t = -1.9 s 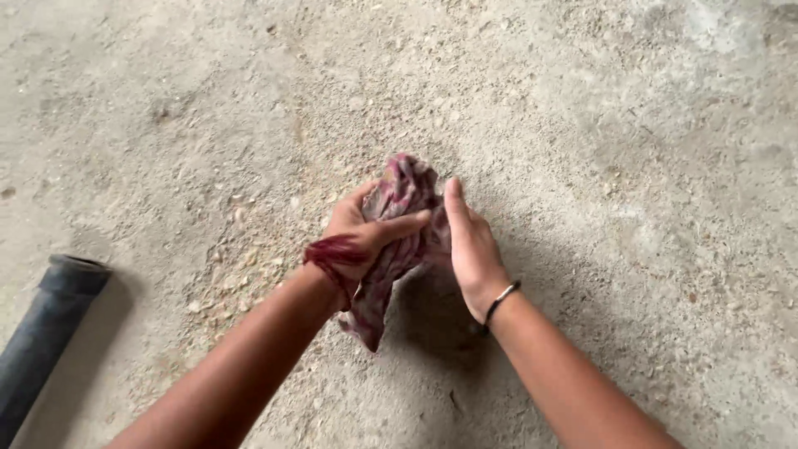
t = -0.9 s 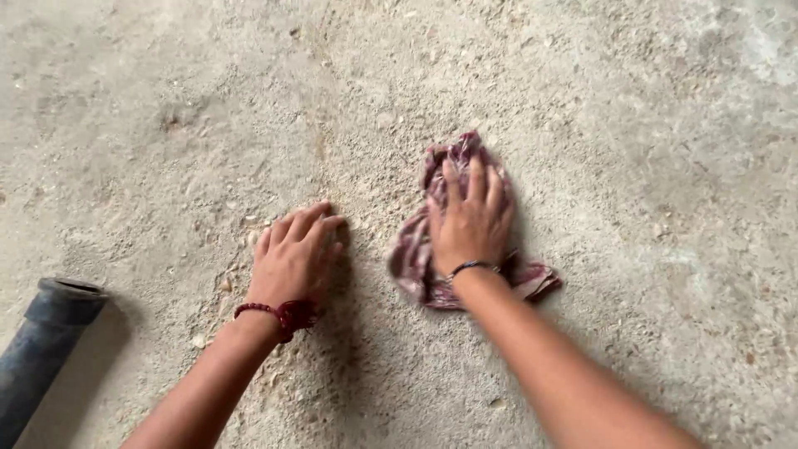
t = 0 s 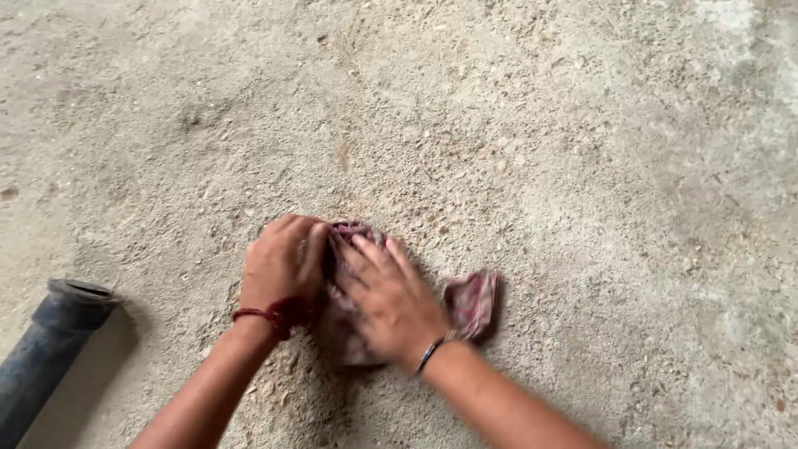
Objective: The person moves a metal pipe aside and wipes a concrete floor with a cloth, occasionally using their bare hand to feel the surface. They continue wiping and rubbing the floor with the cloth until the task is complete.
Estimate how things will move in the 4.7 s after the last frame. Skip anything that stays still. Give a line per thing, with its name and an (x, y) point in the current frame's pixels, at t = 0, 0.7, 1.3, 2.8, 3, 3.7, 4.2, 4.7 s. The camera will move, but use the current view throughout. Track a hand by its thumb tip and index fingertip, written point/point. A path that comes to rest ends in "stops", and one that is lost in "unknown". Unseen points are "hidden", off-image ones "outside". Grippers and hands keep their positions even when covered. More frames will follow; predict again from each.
maroon patterned cloth: (393, 297) (348, 318) (337, 333) (352, 203) (453, 187) (464, 214) (515, 227) (567, 243)
left hand: (324, 229)/(323, 231) (289, 225)/(285, 212) (250, 228)/(252, 217) (232, 235)/(236, 222) (245, 228)/(252, 214) (381, 208)/(381, 192) (420, 215)/(433, 174) (483, 282)/(488, 218)
right hand: (339, 301)/(322, 267) (279, 367)/(288, 356) (274, 376)/(269, 370) (317, 205)/(293, 194) (407, 187)/(409, 162) (445, 225)/(421, 185) (498, 226)/(446, 208) (577, 255)/(546, 230)

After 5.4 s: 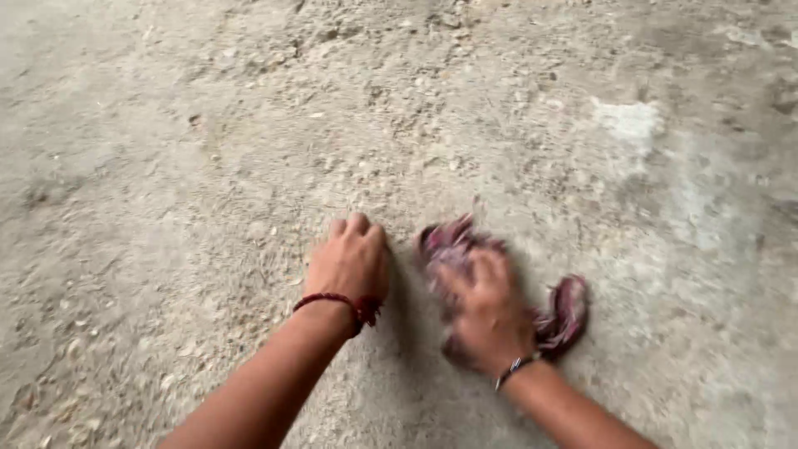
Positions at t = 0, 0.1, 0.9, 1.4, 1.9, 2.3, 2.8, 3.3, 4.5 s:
maroon patterned cloth: (493, 289) (482, 312) (593, 319) (627, 323) (630, 333) (618, 407) (665, 442) (701, 447) (714, 438)
left hand: (376, 247)/(372, 242) (403, 249)/(398, 243) (450, 296)/(456, 266) (503, 320)/(526, 271) (528, 326)/(531, 280) (546, 345)/(562, 304) (550, 396)/(591, 320) (553, 381)/(585, 319) (632, 387)/(672, 340)
right hand: (452, 297)/(438, 268) (431, 339)/(417, 305) (564, 305)/(573, 292) (596, 300)/(590, 304) (598, 331)/(610, 305) (581, 410)/(563, 370) (610, 429)/(611, 390) (649, 433)/(684, 407) (708, 433)/(733, 428)

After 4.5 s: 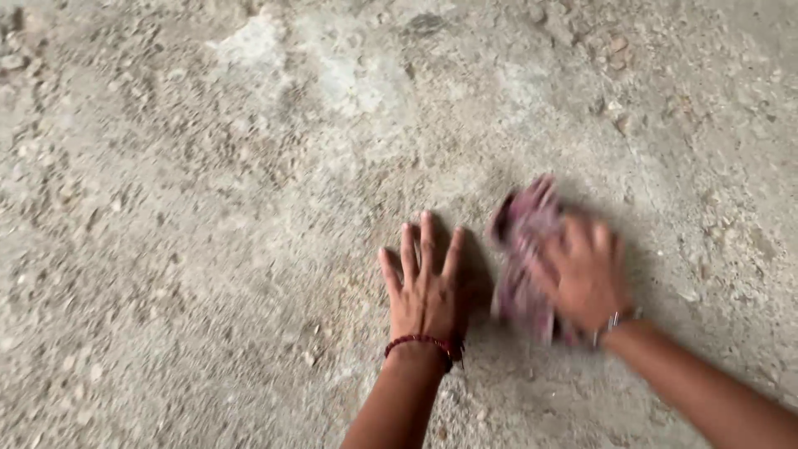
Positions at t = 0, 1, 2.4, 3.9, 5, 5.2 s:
maroon patterned cloth: (539, 259) (560, 245) (593, 125) (341, 182) (343, 205) (214, 205)
left hand: (454, 279)/(454, 220) (508, 260)/(496, 201) (471, 227)/(477, 195) (316, 194)/(306, 200) (331, 214)/(323, 164) (254, 194)/(197, 162)
right hand: (531, 261)/(546, 240) (546, 253)/(547, 230) (586, 116)/(593, 105) (341, 200)/(334, 155) (401, 191)/(404, 150) (399, 189)/(405, 148)

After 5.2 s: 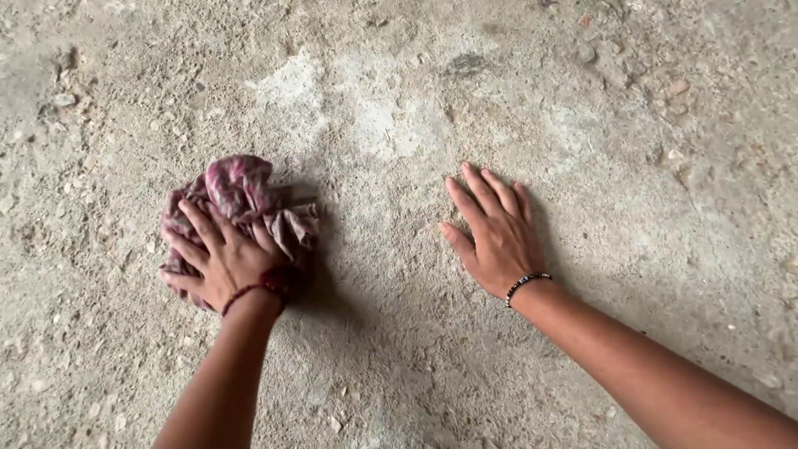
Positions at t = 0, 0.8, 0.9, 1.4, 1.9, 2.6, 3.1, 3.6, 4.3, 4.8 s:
maroon patterned cloth: (243, 224) (373, 270) (332, 256) (270, 275) (239, 241) (244, 273) (176, 324) (109, 396) outside outside
left hand: (285, 215)/(228, 178) (354, 298)/(381, 236) (297, 270)/(290, 218) (243, 292)/(251, 245) (261, 266)/(248, 220) (240, 290)/(216, 241) (170, 356)/(145, 305) (81, 443)/(84, 361) outside outside
right hand: (443, 225)/(451, 179) (453, 261)/(447, 183) (447, 248)/(454, 183) (453, 246)/(457, 187) (452, 245)/(456, 189) (496, 260)/(501, 209) (351, 272)/(398, 218) (206, 364)/(245, 285) (152, 384)/(187, 298) (151, 386)/(180, 302)

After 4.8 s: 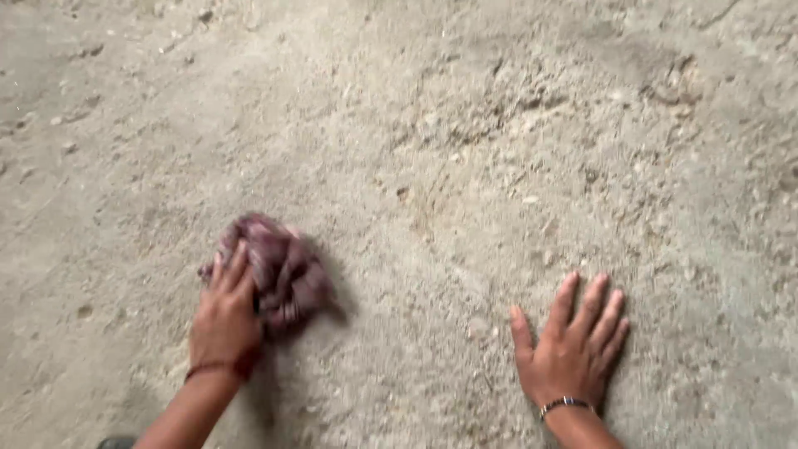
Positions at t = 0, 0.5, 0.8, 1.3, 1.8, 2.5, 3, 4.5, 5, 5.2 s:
maroon patterned cloth: (268, 274) (338, 192) (429, 251) (433, 219) (443, 184) (490, 230) (587, 280) (693, 272) (711, 274) (696, 271)
left hand: (271, 316)/(288, 249) (342, 206)/(341, 167) (397, 244)/(421, 223) (399, 216)/(412, 186) (415, 180)/(425, 155) (460, 202)/(455, 170) (475, 224)/(449, 181) (530, 231)/(501, 187) (550, 233)/(517, 191) (534, 225)/(507, 183)
right hand: (517, 308)/(579, 269) (523, 313)/(562, 264) (520, 317)/(558, 266) (515, 316)/(554, 266) (512, 313)/(553, 263) (465, 278)/(468, 223) (566, 285)/(591, 253) (679, 262)/(712, 257) (692, 274)/(733, 261) (664, 259)/(721, 268)

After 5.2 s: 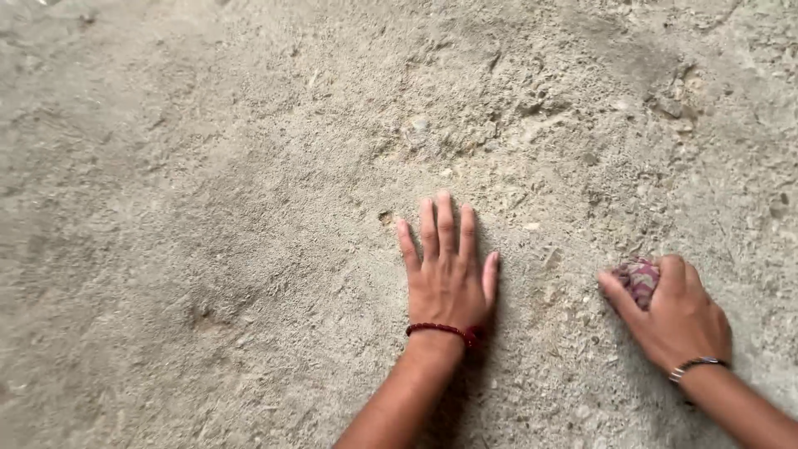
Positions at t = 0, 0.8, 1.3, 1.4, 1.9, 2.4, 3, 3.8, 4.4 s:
maroon patterned cloth: (642, 284) (682, 311) (703, 317) (742, 308) (779, 324) outside outside outside outside
left hand: (493, 251)/(462, 203) (524, 328)/(532, 235) (627, 325)/(652, 277) (609, 304)/(648, 259) (628, 314)/(698, 258) (709, 325)/(783, 294) outside/(794, 307) outside outside
right hand: (614, 274)/(663, 280) (680, 332)/(655, 288) (705, 333)/(690, 306) (722, 315)/(729, 289) (777, 326)/(785, 302) outside outside outside outside

